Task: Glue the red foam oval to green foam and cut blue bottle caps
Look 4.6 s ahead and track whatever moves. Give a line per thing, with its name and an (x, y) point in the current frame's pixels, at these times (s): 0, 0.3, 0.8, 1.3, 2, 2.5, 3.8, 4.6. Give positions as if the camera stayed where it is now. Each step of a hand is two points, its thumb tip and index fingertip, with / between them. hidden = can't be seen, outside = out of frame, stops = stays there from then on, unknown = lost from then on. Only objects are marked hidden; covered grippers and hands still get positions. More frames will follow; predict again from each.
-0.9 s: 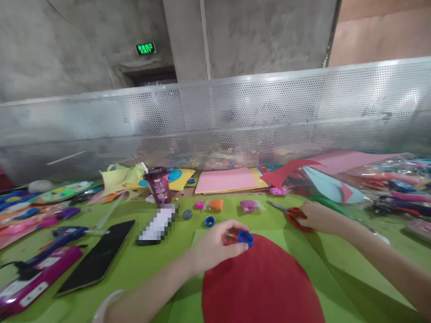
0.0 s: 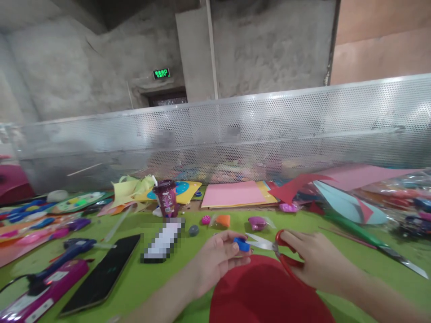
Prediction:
red-handled scissors: (276, 249) (275, 253) (276, 253) (275, 252) (277, 256) stops
right hand: (285, 252)/(281, 249) (284, 253)/(281, 254) (284, 254)/(281, 255) (286, 252)/(281, 254) (285, 259)/(286, 262) (287, 258)/(287, 264) (286, 255)/(284, 261) (286, 250)/(285, 254)

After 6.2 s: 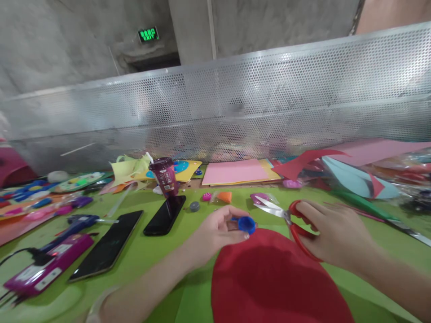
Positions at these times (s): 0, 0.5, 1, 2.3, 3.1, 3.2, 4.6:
red-handled scissors: (288, 218) (286, 229) stops
left hand: (249, 233)/(244, 217) (253, 238)/(249, 214) stops
right hand: (295, 218)/(296, 218) (297, 227)/(294, 228) (294, 224)/(291, 227) (295, 225)/(293, 227) (294, 222)/(292, 227) (294, 222)/(293, 226) (296, 225)/(293, 228)

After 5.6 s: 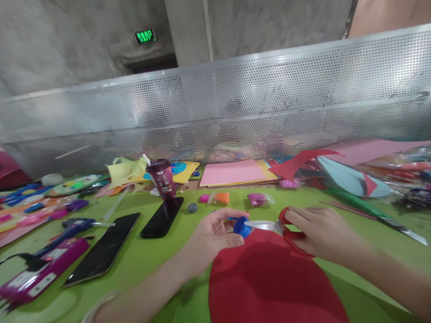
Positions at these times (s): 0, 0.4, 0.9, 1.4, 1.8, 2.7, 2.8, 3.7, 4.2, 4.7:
red-handled scissors: (280, 228) (282, 230) (280, 229) (281, 225) (282, 220) (280, 212) (279, 215) (271, 233) (270, 233) (271, 239)
blue bottle cap: (242, 228) (241, 226) (240, 225) (241, 225) (242, 226) (241, 243) stops
blue bottle cap with yellow residue: hidden hidden hidden hidden hidden (214, 215) (216, 215) (231, 221) stops
left hand: (247, 240)/(246, 217) (248, 240)/(245, 216) (248, 241)/(244, 215) (247, 237)/(244, 215) (247, 237)/(244, 215) (216, 220)/(215, 208) (217, 218)/(216, 211) (239, 228)/(234, 215) (241, 230)/(232, 223) (234, 228)/(235, 214)
right hand: (293, 221)/(289, 226) (291, 226)/(290, 228) (289, 223)/(288, 227) (289, 219)/(291, 224) (288, 214)/(292, 219) (290, 214)/(287, 213) (287, 218)/(285, 216) (283, 240)/(282, 243) (280, 235)/(280, 239) (290, 250)/(291, 257)

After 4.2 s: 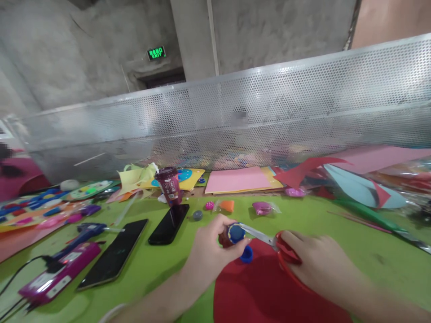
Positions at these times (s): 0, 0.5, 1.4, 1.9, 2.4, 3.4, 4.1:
red-handled scissors: (275, 244) (277, 251) (280, 248) (279, 257) (283, 264) (281, 258) hidden
left hand: (246, 241)/(237, 233) (239, 238)/(240, 223) (245, 243)/(238, 229) (245, 247)/(239, 230) (246, 247)/(239, 229) (246, 245)/(238, 228) (243, 242)/(240, 223)
right hand: (286, 247)/(286, 251) (296, 263)/(298, 271) (292, 256)/(293, 264) (283, 273)/(289, 286) (283, 277)/(292, 289) (284, 277)/(292, 290) unknown

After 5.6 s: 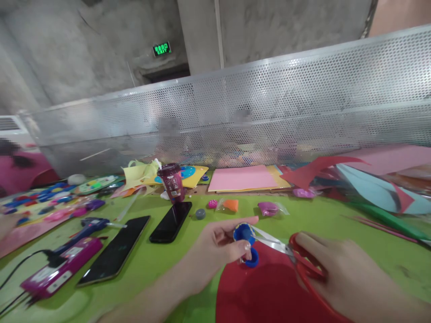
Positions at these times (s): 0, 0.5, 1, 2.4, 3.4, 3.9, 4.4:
red-handled scissors: (290, 251) (290, 248) (291, 251) (293, 257) (296, 247) (288, 284) (295, 309)
blue bottle cap with yellow residue: (244, 235) (243, 235) (243, 235) (241, 232) (233, 221) (242, 231) (214, 298)
left hand: (249, 246)/(258, 220) (250, 245)/(258, 222) (250, 249)/(258, 223) (249, 245)/(250, 213) (241, 228)/(243, 210) (250, 236)/(251, 225) (224, 320)/(242, 298)
right hand: (303, 259)/(307, 268) (304, 252)/(302, 259) (294, 270)/(305, 281) (296, 275)/(309, 293) (312, 263)/(321, 276) (317, 287)/(305, 285) (312, 300)/(303, 292)

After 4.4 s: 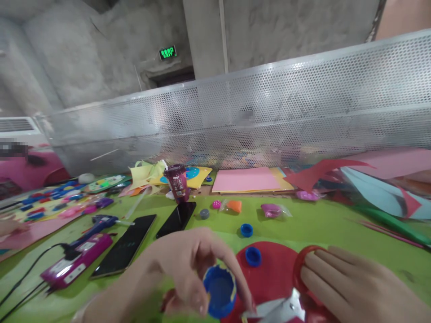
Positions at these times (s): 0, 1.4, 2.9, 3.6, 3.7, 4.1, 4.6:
red-handled scissors: (295, 306) hidden (296, 261) (291, 254) (291, 252) (288, 249) hidden
blue bottle cap with yellow residue: (220, 291) (243, 230) (245, 233) (246, 236) (245, 235) (247, 238) (245, 231)
left hand: (229, 310)/(245, 292) (252, 243)/(249, 223) (255, 245)/(250, 226) (259, 251)/(248, 233) (259, 251)/(249, 233) (261, 253)/(251, 236) (253, 242)/(250, 220)

